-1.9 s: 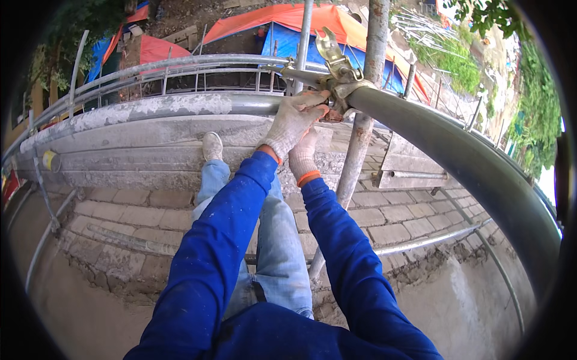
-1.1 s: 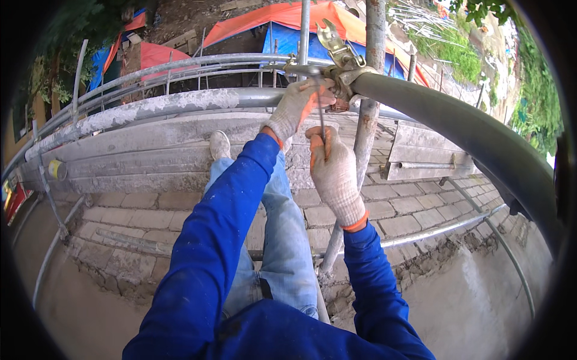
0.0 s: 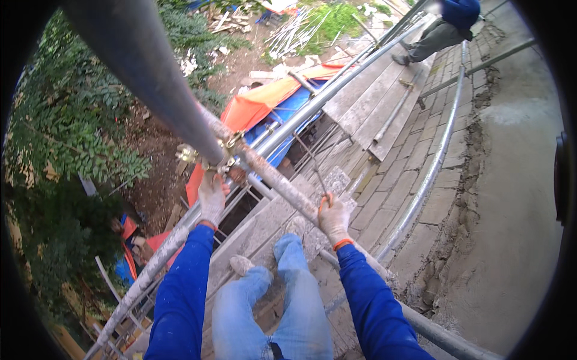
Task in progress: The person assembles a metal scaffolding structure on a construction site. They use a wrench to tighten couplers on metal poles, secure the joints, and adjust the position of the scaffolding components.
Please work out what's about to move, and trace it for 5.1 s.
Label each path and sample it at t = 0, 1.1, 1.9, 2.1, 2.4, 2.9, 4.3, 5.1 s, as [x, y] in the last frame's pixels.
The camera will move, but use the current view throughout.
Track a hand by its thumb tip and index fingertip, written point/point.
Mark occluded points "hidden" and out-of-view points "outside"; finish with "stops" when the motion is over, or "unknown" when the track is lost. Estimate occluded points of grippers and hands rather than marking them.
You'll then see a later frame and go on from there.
metal wrench: [322, 183] [320, 188] [250, 210] [239, 204] [239, 194] [234, 191] [237, 193] [240, 221]
left hand: [218, 175]/[219, 174] [220, 175]/[221, 173] [218, 177]/[219, 172] [216, 179]/[219, 175] [221, 179]/[221, 172] [223, 179]/[222, 174] [225, 178]/[221, 170] [193, 182]/[217, 177]
right hand: [324, 199]/[325, 196] [322, 202]/[326, 197] [258, 223]/[259, 222] [244, 211]/[245, 213] [243, 202]/[241, 205] [234, 196]/[235, 199] [233, 200]/[239, 203] [247, 233]/[247, 232]

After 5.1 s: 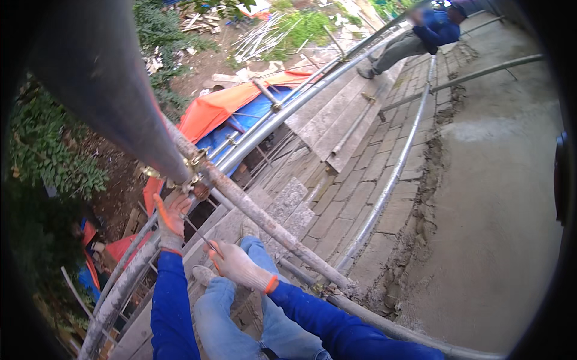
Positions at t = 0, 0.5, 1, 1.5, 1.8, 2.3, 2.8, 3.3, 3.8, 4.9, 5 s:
metal wrench: [204, 238] [279, 228] [273, 228] [272, 232] [270, 229] [270, 227] [268, 232] [269, 230] [269, 227] [192, 215] [192, 212]
left hand: [155, 196]/[178, 190] [178, 192]/[182, 192] [174, 194]/[178, 192] [165, 198]/[171, 202] [168, 199]/[170, 198] [171, 199]/[175, 199] [170, 204]/[173, 205] [175, 202]/[171, 198] [174, 199]/[174, 201] [177, 194]/[179, 190] [178, 193]/[179, 188]
right hand: [212, 251]/[211, 249] [282, 240]/[288, 230] [277, 245]/[282, 231] [278, 249]/[280, 243] [276, 246]/[279, 238] [276, 244]/[282, 235] [275, 243]/[280, 238] [275, 242]/[281, 236] [276, 235]/[280, 227] [194, 215]/[189, 227] [194, 213]/[190, 225]

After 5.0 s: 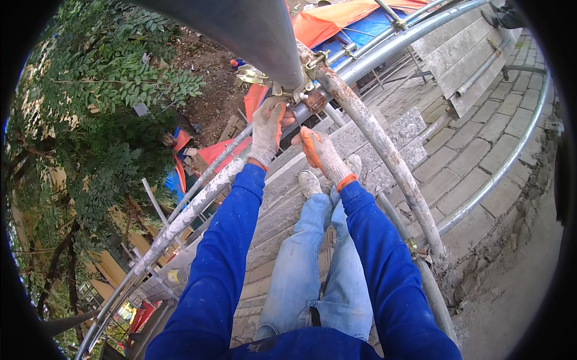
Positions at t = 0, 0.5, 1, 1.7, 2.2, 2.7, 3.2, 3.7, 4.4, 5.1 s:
metal wrench: [298, 126] [298, 145] [296, 129] [307, 135] [262, 179] [410, 148] [409, 147] [408, 147] [416, 145] [418, 142]
left hand: [283, 103]/[284, 97] [284, 110]/[285, 104] [286, 110]/[284, 103] [281, 105]/[283, 103] [282, 99]/[285, 99] [283, 97]/[286, 102] [286, 102]/[285, 103] [287, 100]/[285, 102] [293, 97]/[292, 99] [291, 97]/[294, 104]
right hand: [301, 128]/[294, 141] [300, 125]/[292, 131] [296, 137]/[290, 144] [308, 137]/[300, 148] [273, 213]/[281, 212] [407, 169]/[411, 170] [407, 166]/[410, 169] [406, 166]/[410, 168] [412, 164]/[416, 169] [414, 162]/[418, 166]

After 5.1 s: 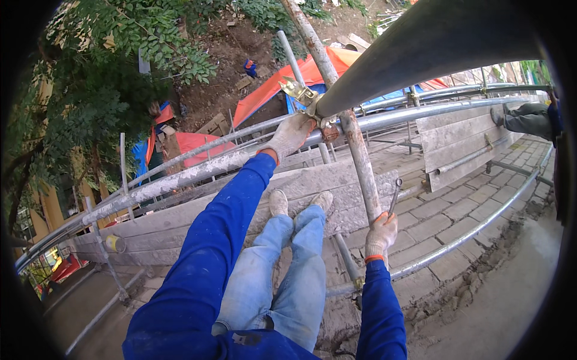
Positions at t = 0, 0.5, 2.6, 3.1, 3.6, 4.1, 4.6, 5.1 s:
metal wrench: [395, 198] [395, 199] hidden hidden hidden [366, 209] [361, 211] [358, 211]
left hand: [314, 122]/[313, 129] [313, 121]/[311, 122] [315, 123]/[310, 125] [306, 120]/[306, 118] [309, 125]/[306, 125] [306, 119]/[305, 119] [302, 117]/[302, 120] [305, 125]/[301, 128]

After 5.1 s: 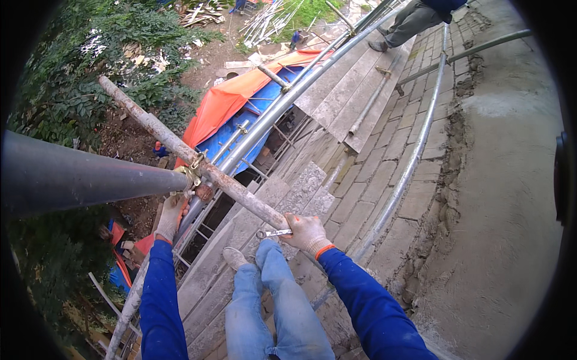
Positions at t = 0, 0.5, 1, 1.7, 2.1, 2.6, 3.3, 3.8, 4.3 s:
metal wrench: [276, 233] [278, 231] [285, 228] [288, 225] [290, 224] [288, 225] [294, 222] [287, 227] [288, 226]
left hand: [187, 197]/[188, 200] [184, 196]/[185, 199] [192, 195]/[192, 195] [189, 188]/[192, 192] [192, 193]/[193, 197] [192, 194]/[190, 194] [200, 197]/[192, 190] [194, 196]/[189, 192] [185, 194]/[183, 186]
right hand: [282, 235]/[289, 218] [284, 233]/[291, 219] [287, 231]/[293, 213] [287, 229]/[294, 210] [288, 228]/[295, 210] [286, 228]/[293, 212] [289, 234]/[297, 217] [290, 238]/[296, 226] [290, 239]/[297, 227]

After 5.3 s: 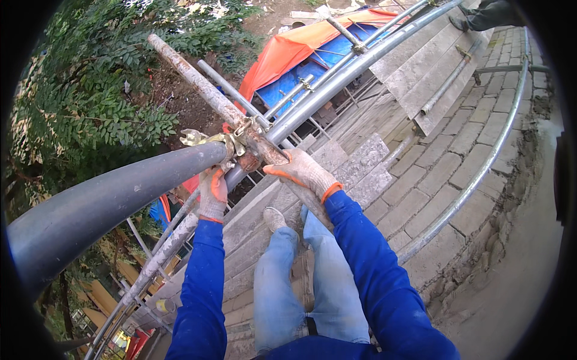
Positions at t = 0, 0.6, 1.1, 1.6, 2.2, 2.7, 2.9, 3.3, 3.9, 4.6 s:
metal wrench: [275, 148] [276, 150] [277, 150] [321, 197] [361, 238] [397, 238] [391, 246] [381, 239] [392, 282] [374, 348]
rusty scaffold pole: [267, 151] [267, 151] [267, 151] [303, 183] [323, 202] [324, 174] [320, 177] [320, 159] [394, 182] [449, 283]
brass scaffold coupler: [230, 144] [234, 145] [234, 141] [234, 141] [246, 141] [245, 127] [242, 133] [238, 96] outside [531, 248]
left hand: [223, 170]/[216, 155] [234, 168]/[223, 159] [271, 181]/[258, 169] [283, 163]/[282, 157] [291, 153]/[288, 161] [301, 137]/[300, 145] [302, 139]/[301, 146] [303, 106]/[305, 111] [421, 118]/[392, 79] [452, 287]/[450, 278]
right hand: [274, 167]/[284, 165] [276, 172]/[281, 162] [277, 178]/[282, 164] [324, 207]/[334, 207] [365, 256]/[374, 245] [395, 258]/[409, 241] [388, 267]/[405, 251] [367, 271]/[390, 245] [368, 311]/[400, 283] [344, 355]/[354, 342]

